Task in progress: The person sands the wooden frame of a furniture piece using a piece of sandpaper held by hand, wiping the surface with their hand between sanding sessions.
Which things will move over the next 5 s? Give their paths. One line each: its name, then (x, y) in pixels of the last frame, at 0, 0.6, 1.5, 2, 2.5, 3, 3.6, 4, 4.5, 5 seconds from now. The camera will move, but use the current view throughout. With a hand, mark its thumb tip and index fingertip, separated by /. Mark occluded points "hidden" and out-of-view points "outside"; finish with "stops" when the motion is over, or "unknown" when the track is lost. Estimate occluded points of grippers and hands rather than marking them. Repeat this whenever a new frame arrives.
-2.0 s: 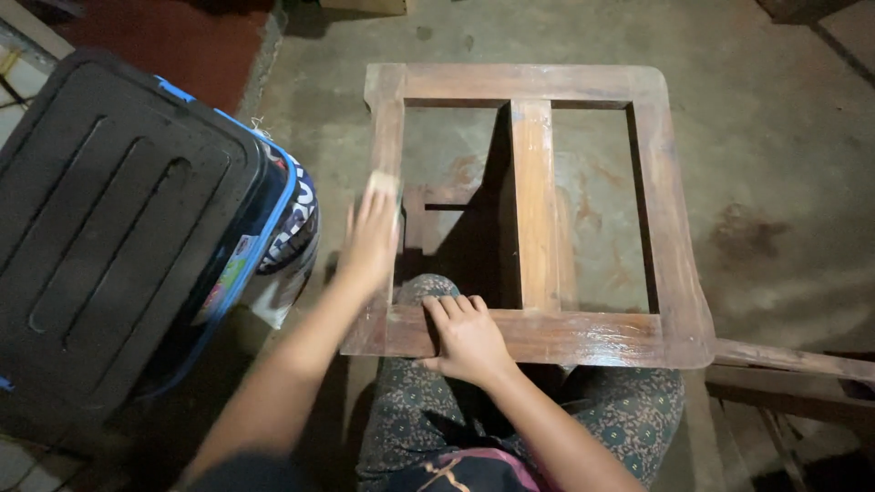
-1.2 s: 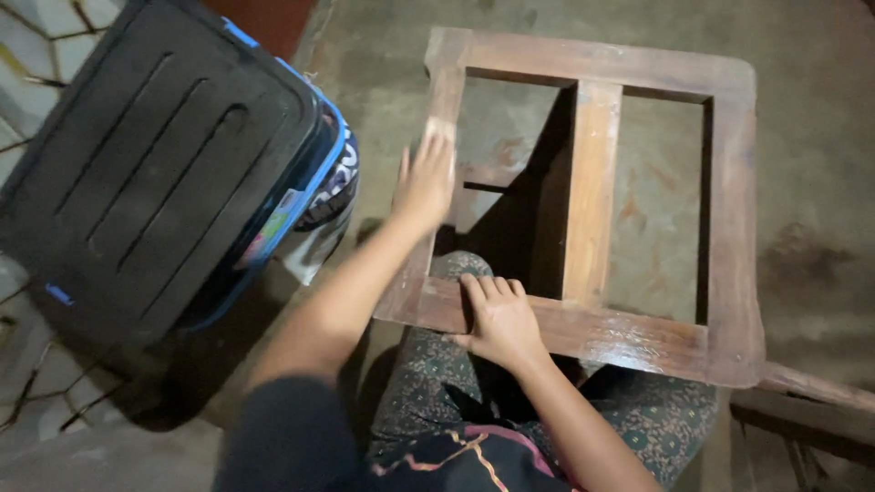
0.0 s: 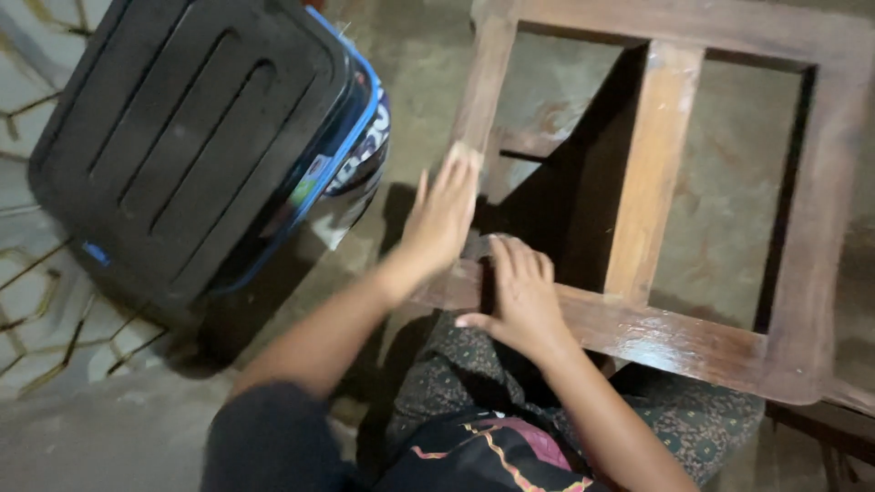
folded piece of sandpaper: (461, 169) (460, 198) (394, 209) (449, 225) (451, 221) (461, 233) (438, 237) (438, 225) (433, 213) (481, 216)
left hand: (472, 200)/(476, 165) (471, 225)/(477, 186) (401, 202)/(387, 169) (461, 252)/(455, 211) (458, 247)/(456, 207) (473, 260)/(467, 220) (452, 261)/(437, 224) (449, 249)/(432, 214) (449, 242)/(434, 204) (489, 239)/(494, 199)
right hand: (459, 329)/(489, 240) (459, 328)/(474, 261) (458, 322)/(462, 256) (490, 304)/(511, 266) (527, 294)/(538, 272) (541, 305)/(548, 280) (483, 290)/(493, 277) (483, 295)/(496, 270) (484, 291)/(497, 274) (505, 342)/(516, 269)

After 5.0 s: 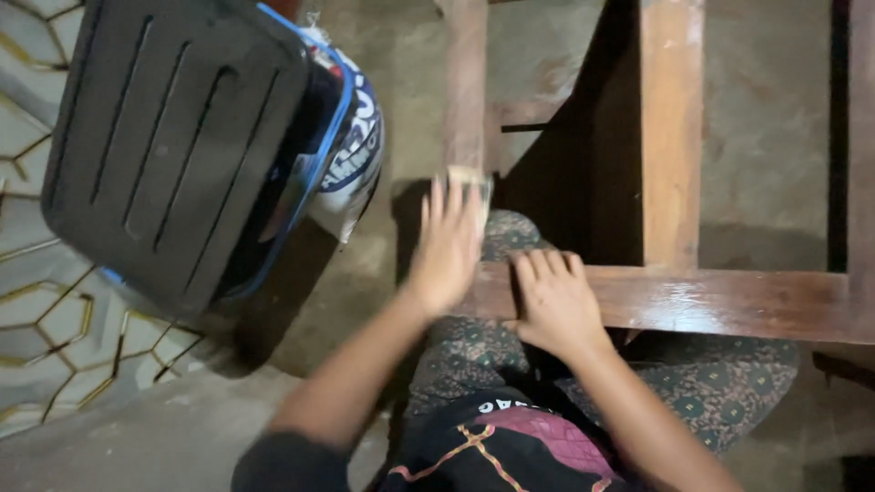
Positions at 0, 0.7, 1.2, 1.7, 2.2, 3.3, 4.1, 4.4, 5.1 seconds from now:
folded piece of sandpaper: (466, 204) (468, 115) (473, 212) (483, 210) (460, 194) (467, 201) (462, 174) (467, 172) (467, 50)
left hand: (478, 226)/(478, 183) (461, 122)/(445, 85) (490, 242)/(465, 182) (477, 225)/(444, 181) (451, 215)/(440, 206) (470, 254)/(475, 211) (478, 168)/(450, 149) (484, 169)/(449, 130) (476, 46)/(432, 21)
right hand: (510, 330)/(512, 253) (487, 320)/(505, 234) (478, 214)/(481, 184) (497, 203)/(502, 189) (504, 198)/(512, 175) (477, 213)/(489, 179) (517, 241)/(529, 239) (535, 245)/(539, 242) (556, 249)/(565, 253)

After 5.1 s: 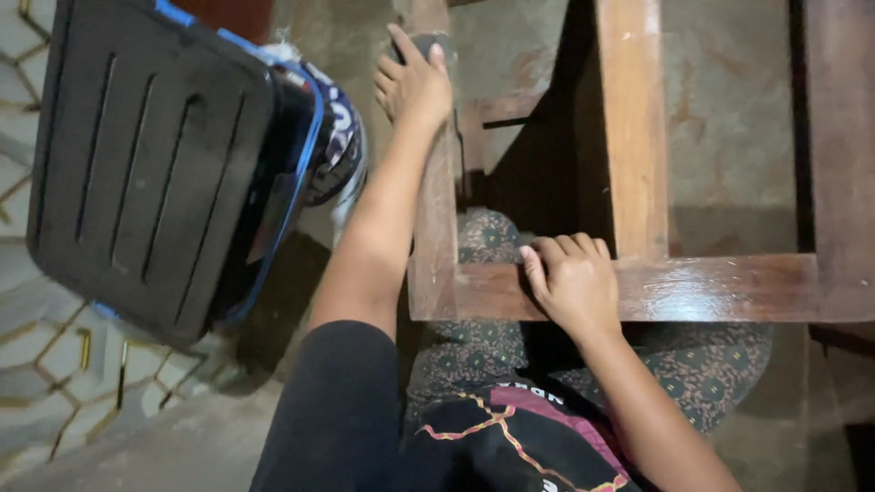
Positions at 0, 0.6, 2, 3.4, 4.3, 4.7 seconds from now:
folded piece of sandpaper: (425, 57) (446, 67) (440, 110) (439, 26) outside (439, 159)
left hand: (433, 53)/(387, 33) (429, 24)/(395, 43) (442, 81)/(428, 82) (424, 17)/outside outside (433, 161)/(434, 117)
right hand: (525, 252)/(536, 254) (529, 256)/(544, 265) (520, 268)/(535, 262) (470, 327)/(453, 254) (476, 324)/(472, 262) (476, 337)/(475, 272)

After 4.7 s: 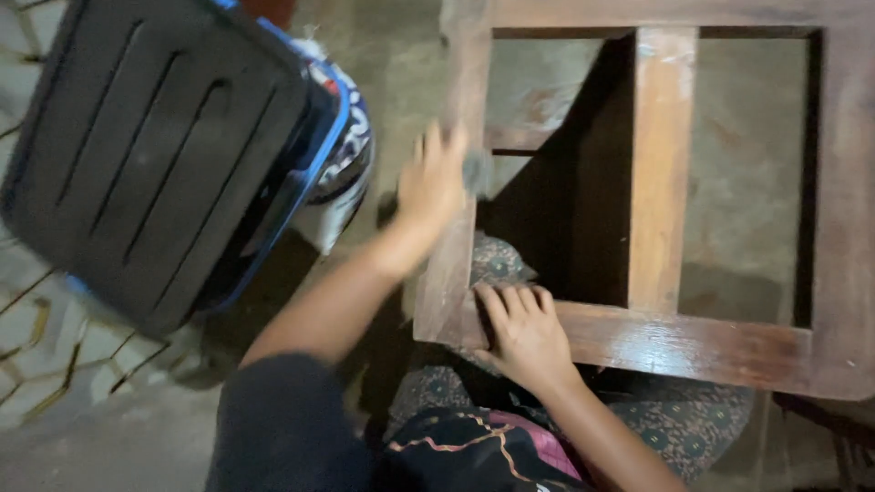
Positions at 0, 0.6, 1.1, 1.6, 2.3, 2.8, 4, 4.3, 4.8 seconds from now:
folded piece of sandpaper: (458, 171) outside (448, 272) (457, 68) (469, 45) (485, 188) (475, 33) (460, 215) (466, 135)
left hand: (451, 172)/(460, 130) outside (445, 249)/(442, 258) (468, 71)/(458, 38) (478, 16)/(478, 16) (473, 155)/(489, 139) (466, 14)/outside (451, 204)/(470, 178) (457, 120)/(460, 105)
right hand: (471, 350)/(481, 285) (473, 347)/(480, 278) (481, 353)/(486, 281) (457, 352)/(478, 276) (588, 168)/(570, 111) (574, 162)/(568, 120) (576, 151)/(580, 131) (578, 143)/(581, 115) (522, 249)/(540, 258)

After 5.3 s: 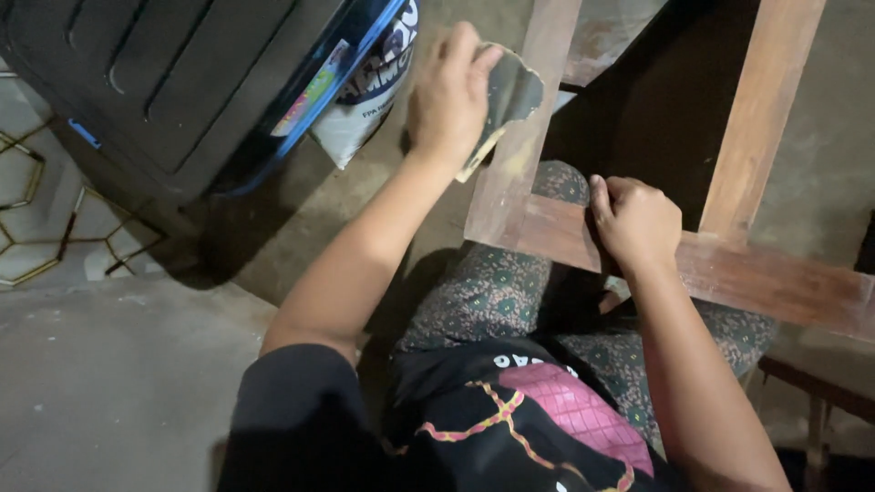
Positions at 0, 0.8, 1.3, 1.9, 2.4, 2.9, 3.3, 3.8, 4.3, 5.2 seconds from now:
folded piece of sandpaper: (498, 101) (449, 123) (492, 156) outside (524, 135) (537, 121) (548, 54) (525, 171) outside outside
left hand: (495, 52)/(480, 60) (435, 74)/(423, 89) (497, 115)/(477, 118) outside (534, 112)/(531, 93) (542, 97)/(546, 82) (549, 31)/(549, 16) (524, 138)/(538, 117) outside outside
right hand: (596, 179)/(610, 216) (593, 184)/(598, 213) (590, 186)/(594, 214) (595, 177)/(605, 213) (602, 187)/(604, 208) (605, 189)/(608, 213) (598, 187)/(601, 204) (602, 189)/(608, 216) (514, 243)/(563, 139) (540, 199)/(547, 208)

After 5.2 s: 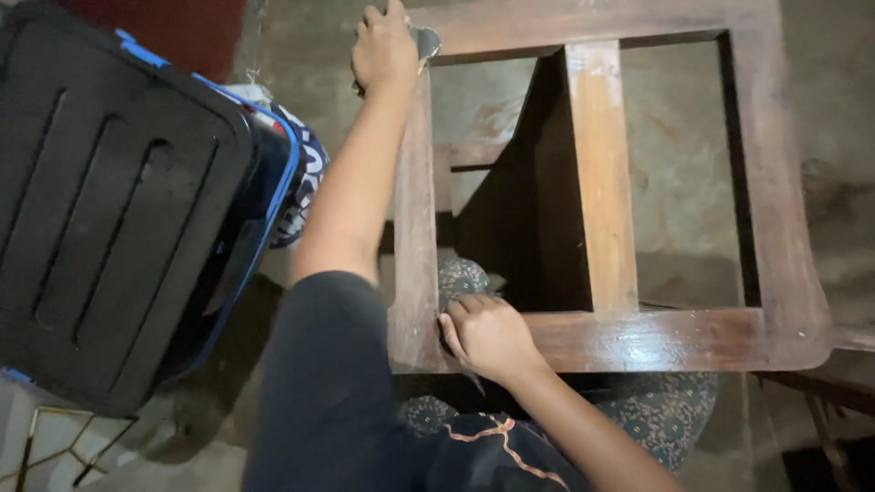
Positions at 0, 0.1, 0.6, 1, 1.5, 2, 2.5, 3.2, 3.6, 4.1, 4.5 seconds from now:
folded piece of sandpaper: (409, 49) (408, 55) (411, 249) (398, 128) (401, 140) (422, 283) (419, 29) (411, 82) (415, 189) (382, 335) (500, 316)
left hand: (405, 24)/(396, 27) (405, 36)/(398, 39) (409, 217)/(399, 204) (384, 113)/(388, 97) (392, 118)/(387, 121) (426, 250)/(415, 245) outside/(407, 1) (410, 68)/(411, 51) (408, 176)/(410, 149) (380, 323)/(364, 329) (476, 391)/(460, 327)
right hand: (443, 320)/(456, 320) (443, 323)/(457, 322) (446, 323)/(459, 321) (442, 324)/(459, 330) (440, 317)/(457, 324) (445, 323)/(456, 319) (446, 317)/(457, 315) (444, 312)/(458, 316) (446, 314)/(462, 316) (414, 362)/(409, 304) (500, 303)/(493, 259)

